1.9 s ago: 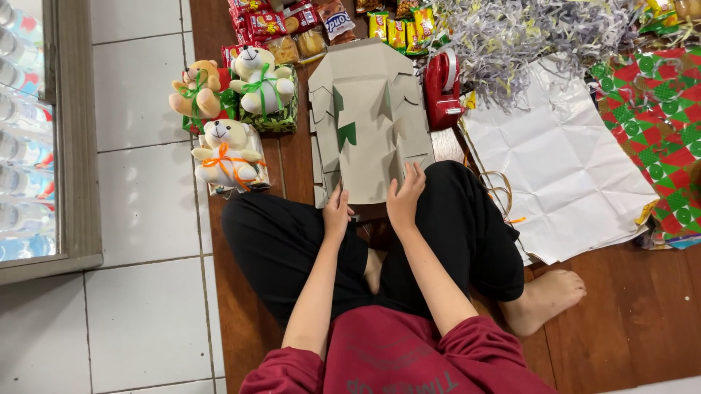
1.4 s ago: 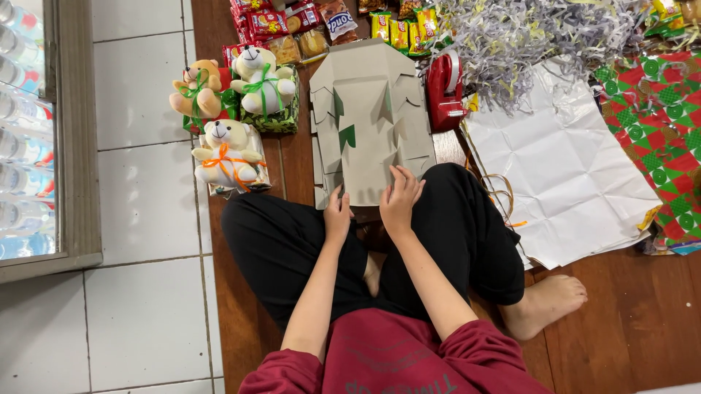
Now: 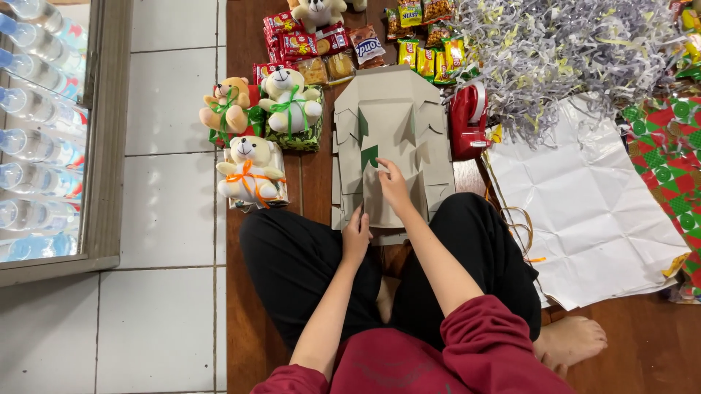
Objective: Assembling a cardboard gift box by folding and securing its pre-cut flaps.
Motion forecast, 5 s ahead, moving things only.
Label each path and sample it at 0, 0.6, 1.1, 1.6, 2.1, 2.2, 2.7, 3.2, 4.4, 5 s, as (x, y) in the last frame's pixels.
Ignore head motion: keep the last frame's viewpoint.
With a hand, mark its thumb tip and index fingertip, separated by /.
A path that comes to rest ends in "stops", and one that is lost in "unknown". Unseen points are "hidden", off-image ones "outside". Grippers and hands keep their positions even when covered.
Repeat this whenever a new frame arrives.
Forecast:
right hand: (381, 172)/(374, 160) (373, 182)/(367, 177) (372, 186)/(370, 179) (378, 196)/(374, 189) (366, 203)/(363, 194) (368, 204)/(365, 194) (376, 178)/(377, 156) (383, 165)/(388, 148) (371, 194)/(369, 183) (370, 193)/(366, 182)

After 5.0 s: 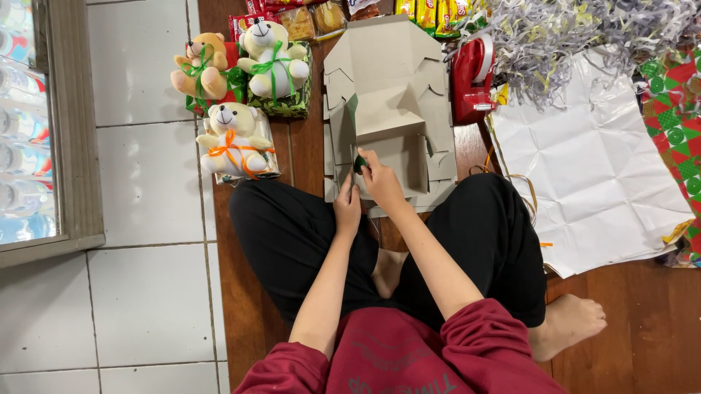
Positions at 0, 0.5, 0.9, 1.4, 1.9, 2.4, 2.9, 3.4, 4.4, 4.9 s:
left hand: (355, 186)/(349, 171) (360, 188)/(355, 172) (358, 188)/(355, 172) (360, 189)/(356, 172) (360, 189)/(358, 179) (363, 189)/(363, 182) (363, 189)/(360, 176) stops
right hand: (364, 167)/(360, 155) (367, 168)/(370, 153) (366, 175)/(368, 146) (364, 170)/(360, 150) (366, 177)/(356, 157) (365, 179)/(358, 161) (361, 171)/(365, 165) (362, 172)/(365, 166) (381, 193)/(359, 166) (381, 195)/(359, 172)

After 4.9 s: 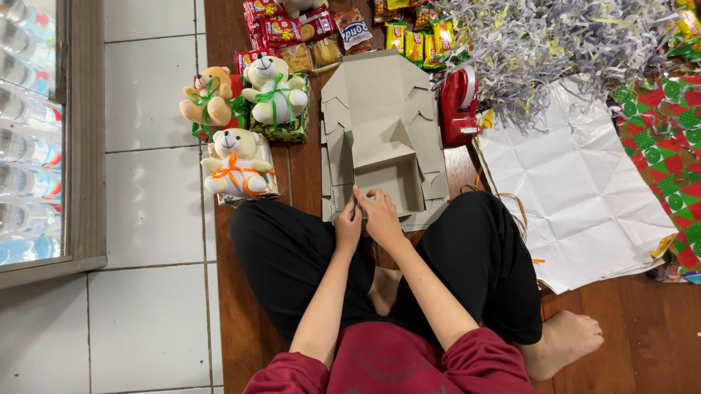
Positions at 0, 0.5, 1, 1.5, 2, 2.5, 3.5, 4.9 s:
left hand: (358, 207)/(354, 193) (347, 203)/(333, 192) (374, 224)/(374, 218) (372, 220)/(361, 195) (359, 216)/(361, 205) (356, 220)/(358, 222) (362, 221)/(363, 218) (363, 214)/(366, 214)
right hand: (376, 212)/(355, 190) (443, 195)/(435, 177) (419, 185)/(427, 184) (402, 202)/(400, 198) (393, 209)/(390, 211) (405, 199)/(407, 198) (390, 211)/(391, 212) (387, 218)/(374, 209)

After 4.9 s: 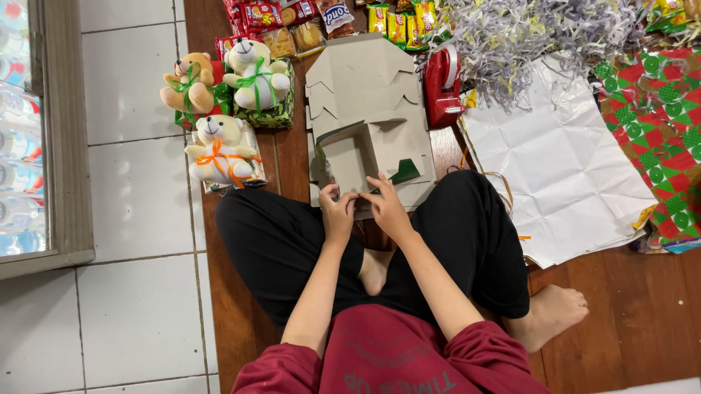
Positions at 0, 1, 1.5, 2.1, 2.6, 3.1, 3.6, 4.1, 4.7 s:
grey and green cardboard gift box: (369, 156) (371, 159) (375, 159) (368, 151) (363, 157) (362, 159) (367, 148) (363, 129) (363, 129)
left hand: (350, 198)/(352, 197) (350, 203)/(356, 199) (362, 206)/(363, 203) (332, 191)/(331, 185) (339, 190)/(333, 184) (339, 195)/(333, 184) (340, 198)/(330, 182) (340, 205)/(328, 181) (342, 202)/(340, 184)
right hand: (374, 201)/(360, 192) (385, 186)/(379, 203) (377, 188)/(378, 202) (403, 177)/(406, 175) (393, 174)/(395, 178) (389, 177)/(392, 178) (397, 183)/(408, 175) (400, 187)/(411, 175) (400, 187)/(412, 168)

